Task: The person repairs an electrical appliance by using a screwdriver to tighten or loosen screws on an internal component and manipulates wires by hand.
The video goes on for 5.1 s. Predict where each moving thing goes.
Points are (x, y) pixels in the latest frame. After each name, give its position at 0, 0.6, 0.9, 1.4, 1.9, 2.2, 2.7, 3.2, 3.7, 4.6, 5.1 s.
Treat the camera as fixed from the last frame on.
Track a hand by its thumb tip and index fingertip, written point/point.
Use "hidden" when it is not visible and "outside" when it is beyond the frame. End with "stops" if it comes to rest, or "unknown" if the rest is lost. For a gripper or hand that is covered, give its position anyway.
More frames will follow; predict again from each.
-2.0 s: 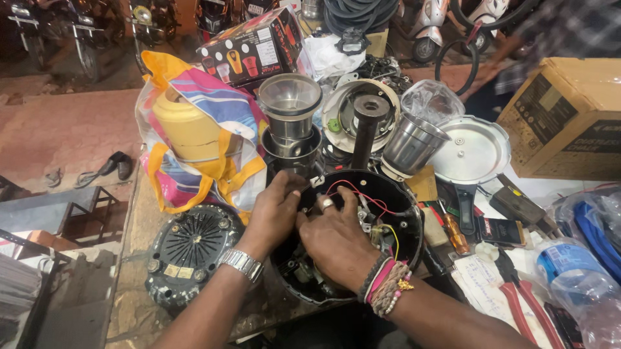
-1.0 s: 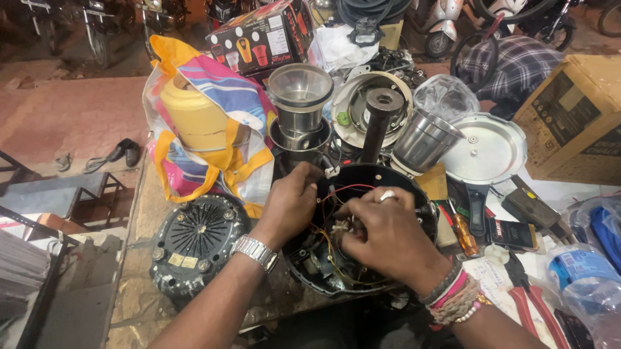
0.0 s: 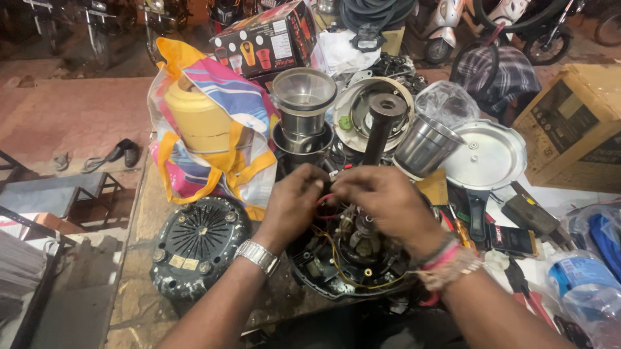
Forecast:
red wire with white connector: (326, 199) (330, 182) (295, 202) (332, 201) (333, 196) (333, 193) (337, 201) (336, 203) (338, 206) (324, 211) (313, 196)
left hand: (318, 183)/(322, 178) (311, 177)/(317, 178) (259, 181)/(261, 187) (317, 179)/(313, 189) (333, 226)/(332, 219) (344, 207)/(333, 197) (328, 207)/(331, 196) (328, 207)/(332, 197) (328, 212)/(337, 202) (327, 188)/(325, 196) (303, 174)/(304, 165)
right hand: (338, 189)/(333, 187) (371, 192)/(370, 176) (406, 210)/(405, 195) (340, 230)/(336, 204) (340, 221)/(327, 207) (343, 209)/(337, 200) (365, 202)/(357, 188) (365, 207)/(356, 204) (364, 210)/(358, 202) (341, 206)/(345, 203) (335, 221)/(335, 209)

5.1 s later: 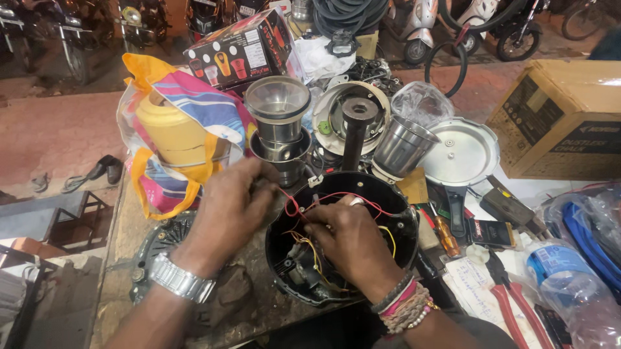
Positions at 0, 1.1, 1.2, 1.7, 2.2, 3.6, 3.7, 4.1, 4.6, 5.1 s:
red wire with white connector: (291, 204) (276, 222) (274, 223) (274, 223) (274, 223) (274, 223) (274, 223) (274, 223) (274, 223) hidden
yellow wire: (391, 239) (391, 239) (391, 239) (366, 283) hidden (378, 226) (380, 227) (382, 232) (384, 232) (360, 236)
left hand: (270, 185)/(271, 176) (299, 255)/(298, 226) (297, 255)/(297, 228) (298, 260)/(309, 231) (317, 276)/(318, 261) (317, 283)/(316, 274) (317, 286)/(317, 274) (332, 293)/(317, 277) (338, 290)/(324, 295) (301, 259)/(301, 222)
right hand: (307, 230)/(307, 218) (379, 264)/(381, 260) (377, 277)/(376, 273) (385, 309)/(363, 275) (378, 279)/(372, 276) (379, 292)/(374, 293) (381, 291)/(379, 296) (381, 303)/(386, 300) (391, 316)/(370, 284) (369, 243)/(367, 243)

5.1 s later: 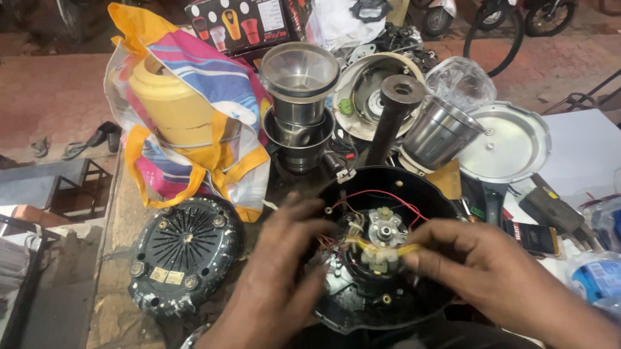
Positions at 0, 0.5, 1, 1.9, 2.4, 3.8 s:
yellow wire: (398, 250) (454, 218) (479, 212) (416, 181) (388, 228) (377, 245)
orange wire: hidden (395, 311) (395, 311) (362, 215) (341, 272) (346, 275)
left hand: (329, 279)/(331, 234) (303, 264)/(303, 224) (318, 271)/(344, 244) (307, 242)/(315, 222) (337, 213)/(339, 198) (305, 228)/(308, 221)
right hand: (409, 260)/(405, 258) (453, 201)/(434, 210) (526, 191)/(510, 192) (393, 218)/(383, 202) (386, 319)/(381, 304) (377, 308)/(370, 296)

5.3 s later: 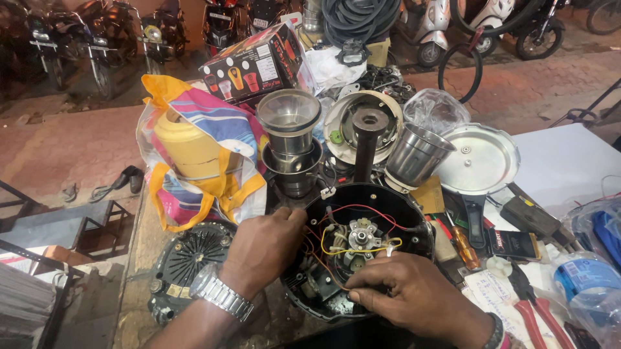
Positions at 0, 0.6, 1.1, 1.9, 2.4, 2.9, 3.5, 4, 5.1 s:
red wire with white connector: (312, 233) (305, 228) (307, 228) (294, 229) (299, 237) (295, 230) (296, 224) (308, 212) (308, 212)
orange wire: (333, 277) (333, 270) (341, 233) (359, 294) (359, 294) (359, 294) (359, 294) (359, 294) hidden
left hand: (299, 230)/(295, 224) (302, 223)/(285, 220) (304, 233)/(292, 223) (294, 238)/(287, 228) (291, 240)/(286, 229) (286, 245)/(289, 238) (300, 230)/(285, 229) (302, 265)/(311, 248) (305, 252)/(296, 220)
right hand: (354, 298)/(352, 290) (354, 288)/(348, 276) (361, 238)/(361, 226) (342, 220)/(334, 211) (322, 230)/(319, 221) (316, 228)/(314, 223) (320, 213)/(321, 204) (337, 220)/(337, 209) (351, 211)/(350, 205)

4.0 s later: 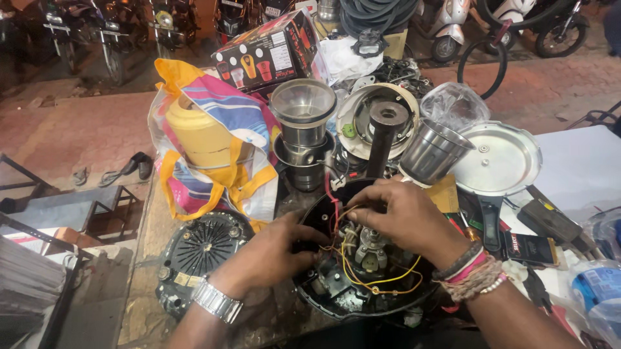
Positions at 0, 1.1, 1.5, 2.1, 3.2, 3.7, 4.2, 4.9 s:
black mixer grinder housing with motor: (367, 249) (366, 247) (363, 248) (367, 246) (357, 247) (358, 247) (355, 247) (307, 268)
left hand: (315, 258)/(324, 240) (319, 244)/(309, 212) (308, 248)/(305, 226) (302, 235)/(299, 222) (293, 265)/(286, 219) (291, 266)/(280, 214) (306, 274)/(281, 243) (324, 195)/(335, 183)
right hand: (352, 213)/(353, 202) (369, 205)/(367, 198) (367, 244)/(362, 218) (335, 268)/(327, 257) (312, 231)/(309, 232) (315, 235)/(307, 242) (323, 242)/(314, 222) (348, 340)/(356, 289)

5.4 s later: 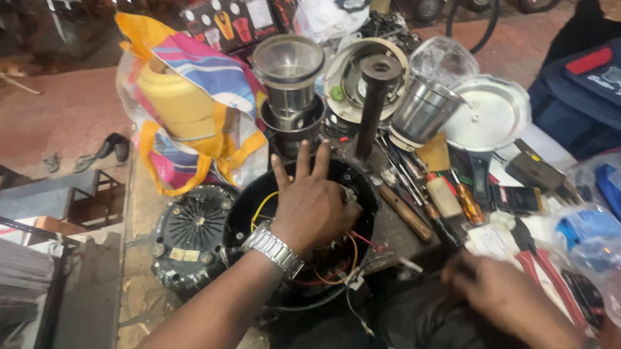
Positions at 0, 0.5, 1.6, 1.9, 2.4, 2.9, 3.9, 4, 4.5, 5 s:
black-handled screwdriver: (435, 219) (436, 213) (382, 219) (376, 221) (381, 217) (388, 215) (393, 218) (398, 218) (398, 232) (392, 232)
left hand: (359, 211)/(333, 204) (351, 212)/(336, 198) (342, 208)/(330, 189) (342, 204)/(332, 189) (344, 209)/(334, 192) (347, 211)/(335, 192) (347, 218)/(337, 197) (350, 219)/(337, 204) (349, 216)/(341, 203) (349, 215)/(342, 203)
right hand: (447, 281)/(448, 275) (436, 232)/(447, 213) (420, 239)/(390, 217) (407, 246)/(380, 218) (419, 234)/(396, 219) (426, 236)/(396, 215) (439, 253)/(404, 210) (442, 259)/(420, 213) (430, 255)/(428, 235) (451, 263)/(422, 226)

